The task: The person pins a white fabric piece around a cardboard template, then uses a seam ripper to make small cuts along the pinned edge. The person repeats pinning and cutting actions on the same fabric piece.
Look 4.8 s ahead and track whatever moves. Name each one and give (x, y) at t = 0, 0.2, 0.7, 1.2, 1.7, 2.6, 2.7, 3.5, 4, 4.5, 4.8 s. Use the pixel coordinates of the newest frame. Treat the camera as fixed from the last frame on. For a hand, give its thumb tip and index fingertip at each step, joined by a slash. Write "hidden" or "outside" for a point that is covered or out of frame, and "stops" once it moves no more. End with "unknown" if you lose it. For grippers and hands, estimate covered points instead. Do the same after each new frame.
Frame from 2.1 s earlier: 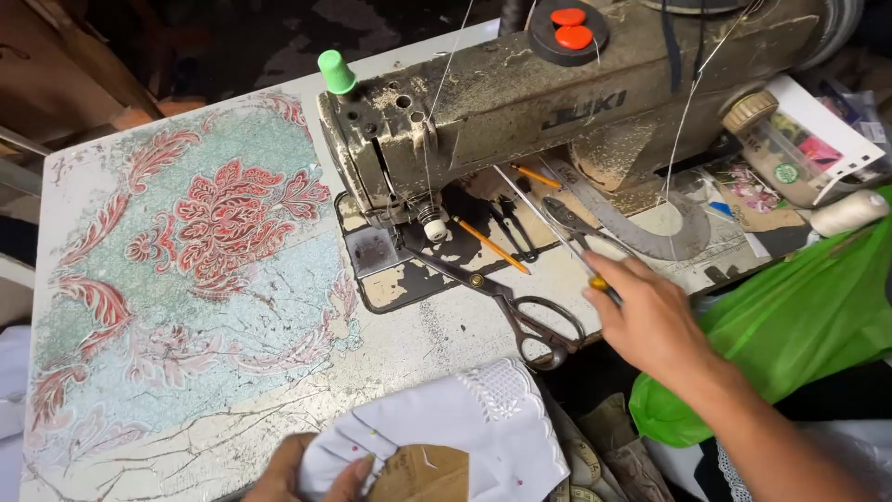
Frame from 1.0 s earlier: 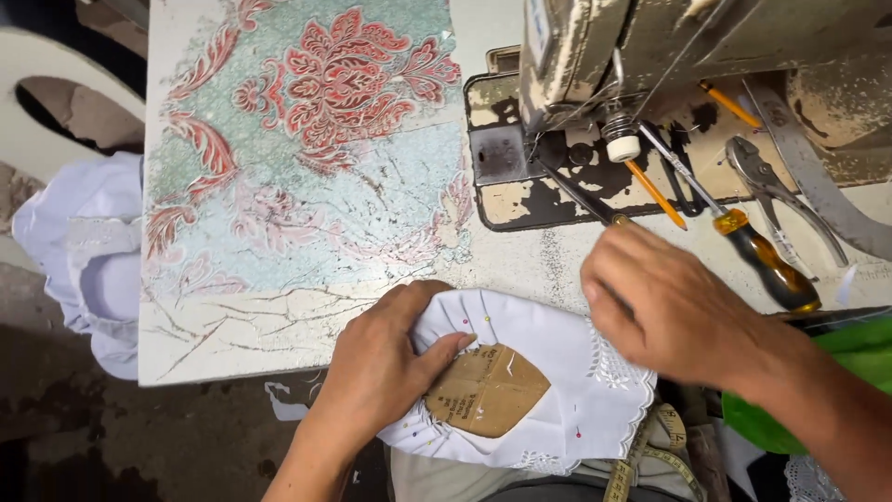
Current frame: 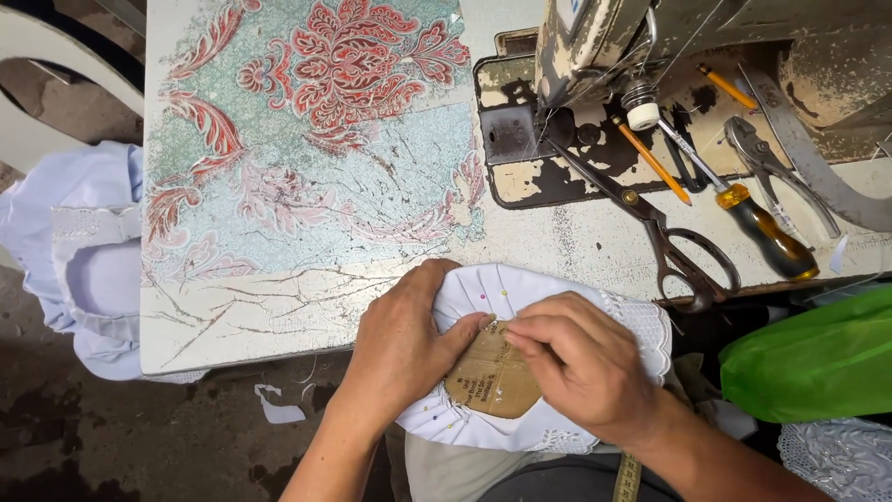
white pleated fabric pinned around cardboard template: (513, 363) (510, 359) (509, 359) (509, 357) (507, 360) (508, 353) (506, 355) (503, 362) (510, 367) (502, 371) (501, 384)
left hand: (483, 317)/(459, 276) (474, 316)/(457, 277) (482, 315)/(456, 279) (477, 316)/(458, 282) (478, 317)/(455, 284) (476, 314)/(457, 282) (471, 315)/(456, 278) (473, 323)/(453, 288) (441, 297)/(465, 288) (446, 242)/(456, 268) (447, 220)/(444, 266)
right hand: (511, 337)/(514, 329) (491, 324)/(496, 321) (496, 311)/(499, 316) (491, 312)/(507, 327) (490, 317)/(503, 330) (483, 304)/(483, 313) (482, 302)/(479, 308) (484, 316)/(485, 323) (464, 315)/(511, 287) (552, 313)/(532, 308) (552, 314)/(538, 318)

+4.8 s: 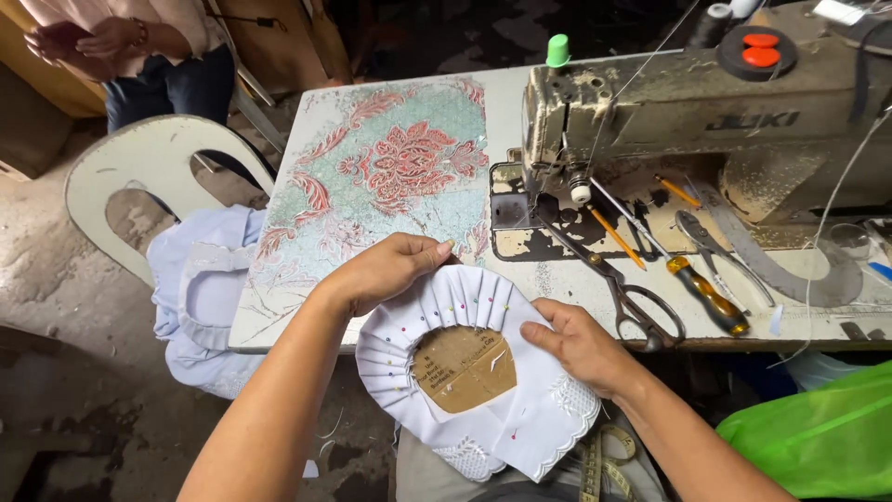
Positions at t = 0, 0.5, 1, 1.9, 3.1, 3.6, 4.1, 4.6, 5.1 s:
white pleated fabric pinned around cardboard template: (474, 371) (503, 384) (486, 370) (492, 341) (472, 333) (487, 330) (483, 328) (485, 327) (465, 335)
left hand: (448, 248)/(443, 280) (458, 279)/(457, 298) (463, 287)/(461, 303) (467, 275)/(464, 290) (462, 304)/(453, 276) (458, 288)/(449, 275) (457, 286)/(449, 277) (455, 283)/(451, 272) (482, 287)/(481, 280)
right hand: (515, 321)/(508, 327) (543, 333)/(535, 328) (476, 310)/(476, 317) (537, 258)/(544, 257) (465, 296)/(475, 302) (471, 282)/(451, 269) (468, 283)/(460, 282) (469, 279)/(460, 279) (508, 295)/(495, 268)

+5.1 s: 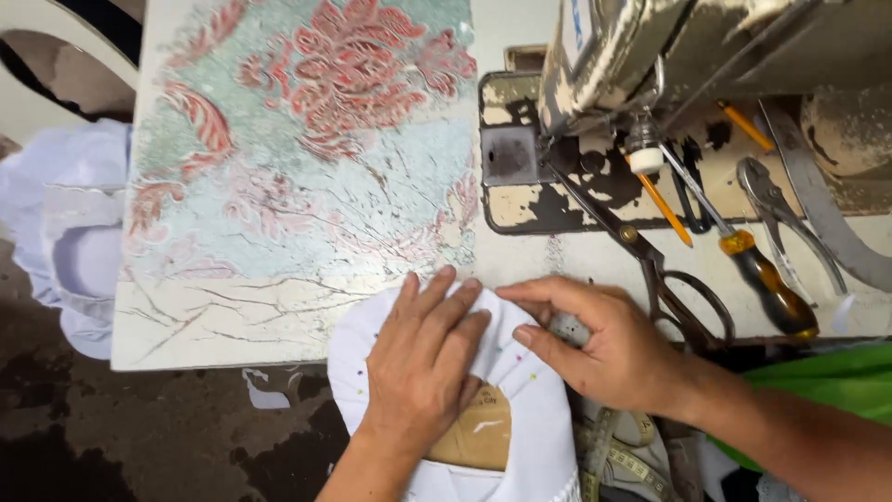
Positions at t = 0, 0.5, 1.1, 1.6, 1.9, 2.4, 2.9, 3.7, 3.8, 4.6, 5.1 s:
white pleated fabric pinned around cardboard template: (460, 411) (468, 389) (467, 379) (467, 376) (469, 377) (467, 379) (466, 379) (466, 384) (467, 384) (467, 411) (524, 446)
left hand: (485, 338)/(481, 316) (487, 318)/(492, 304) (482, 335)/(484, 311) (486, 329)/(491, 307) (512, 361)/(498, 311) (495, 340)/(493, 317) (493, 339)/(493, 320) (487, 358)/(495, 330) (490, 348)/(496, 322) (480, 367)/(485, 333) (509, 361)/(473, 346)
right hand: (521, 338)/(500, 289) (521, 306)/(506, 299) (508, 304)/(523, 309) (509, 305)/(529, 310) (508, 308)/(523, 309) (510, 306)/(515, 306) (507, 303)/(538, 318) (536, 317)/(501, 304) (514, 307)/(502, 300) (483, 321)/(481, 303) (493, 350)/(474, 302)

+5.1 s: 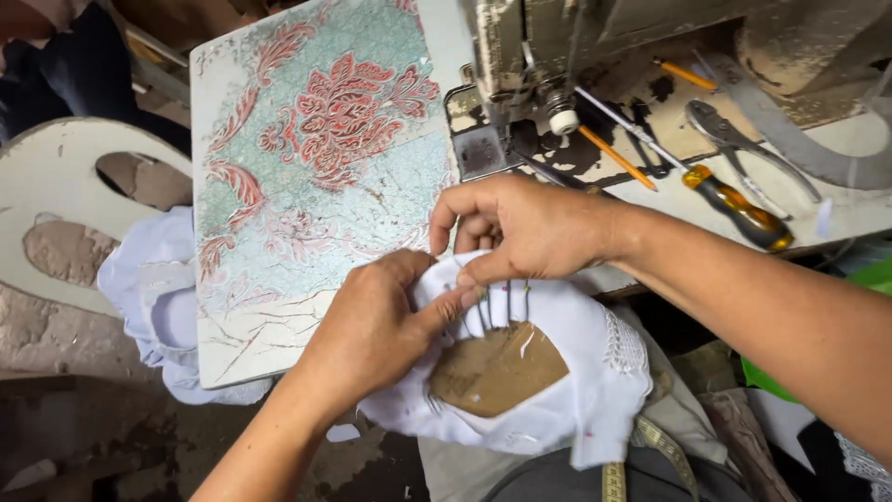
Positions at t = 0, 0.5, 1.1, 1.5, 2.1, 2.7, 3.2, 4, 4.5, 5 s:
white pleated fabric pinned around cardboard template: (502, 363) (513, 362) (504, 366) (500, 366) (506, 371) (496, 377) stops
screwdriver with yellow and black handle: (693, 174) (693, 174) (694, 174) (647, 260) (573, 398) (553, 397) (572, 409) (581, 363) (588, 379) (584, 409)
left hand: (474, 295)/(449, 294) (467, 313)/(432, 331) (462, 305)/(420, 325) (453, 305)/(437, 316) (456, 308)/(432, 322) (443, 312)/(428, 331) (444, 318)/(429, 332) (446, 322)/(436, 330) (451, 321)/(433, 332) (445, 320)/(425, 337)
right hand: (460, 289)/(437, 254) (509, 262)/(502, 237) (684, 185)/(688, 157) (690, 431)/(654, 359) (603, 441)/(572, 388) (577, 437)/(552, 386) (608, 455)/(574, 401) (624, 402)/(576, 352) (622, 422)/(586, 365) (622, 449)/(582, 400)

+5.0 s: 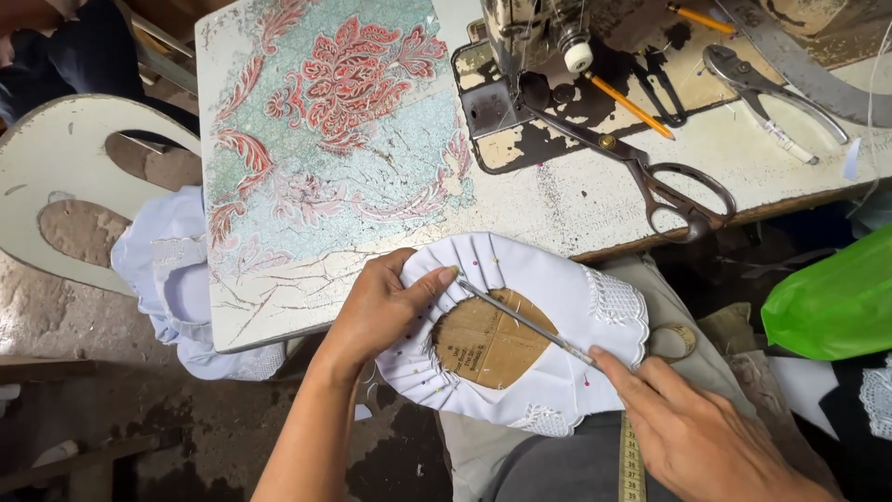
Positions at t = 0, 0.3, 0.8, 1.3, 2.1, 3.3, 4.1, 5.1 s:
screwdriver with yellow and black handle: (596, 364) (589, 368) (581, 377) (586, 367) (589, 363) (586, 364) (567, 354) (570, 364)
left hand: (454, 273)/(434, 290) (453, 275)/(431, 291) (450, 281)/(441, 292) (457, 296)/(439, 300) (457, 296)/(438, 298) (446, 288)/(428, 300) (444, 279)/(428, 301) (444, 277)/(428, 299)
right hand: (636, 403)/(594, 354) (624, 407)/(586, 357) (612, 411)/(577, 366) (620, 398)/(582, 356) (625, 398)/(586, 355) (618, 396)/(581, 353) (591, 378)/(558, 338) (592, 390)/(556, 347)

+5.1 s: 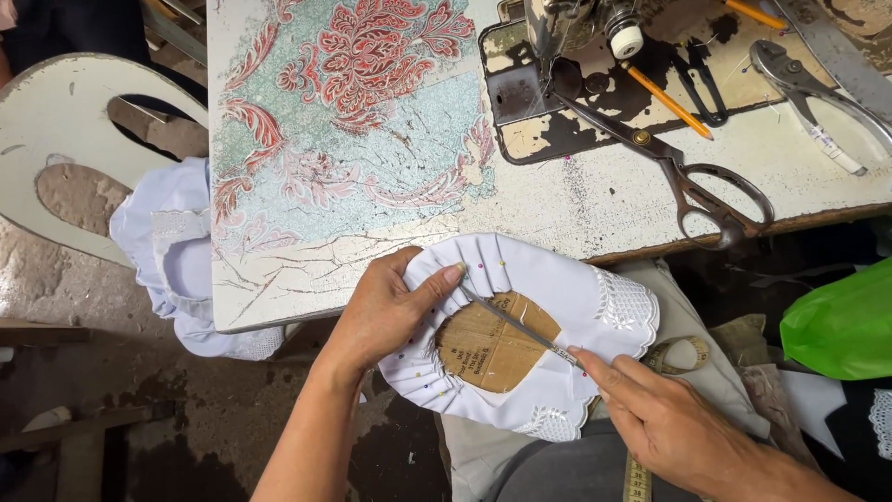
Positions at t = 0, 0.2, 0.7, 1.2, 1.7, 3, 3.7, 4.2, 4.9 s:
white pleated fabric pinned around cardboard template: (513, 337) (512, 340) (516, 341) (555, 323) (549, 302) (560, 289) (568, 302) (565, 302) (558, 298)
screwdriver with yellow and black handle: (584, 367) (584, 370) (596, 379) (781, 127) (729, 91) (761, 111) stops
left hand: (463, 269)/(444, 291) (468, 282)/(459, 284) (477, 289)/(462, 283) (535, 269)/(499, 263) (537, 251)/(520, 232) (536, 249)/(499, 212) (544, 237)/(498, 210) (543, 242)/(498, 217) (518, 195)/(514, 203)
right hand: (607, 396)/(571, 349) (610, 402)/(577, 356) (628, 412)/(592, 365) (782, 153)/(782, 104) (703, 132)/(704, 97) (527, 200)/(526, 209) (534, 203)/(525, 205) (525, 217)/(526, 213) (532, 216)/(521, 199)

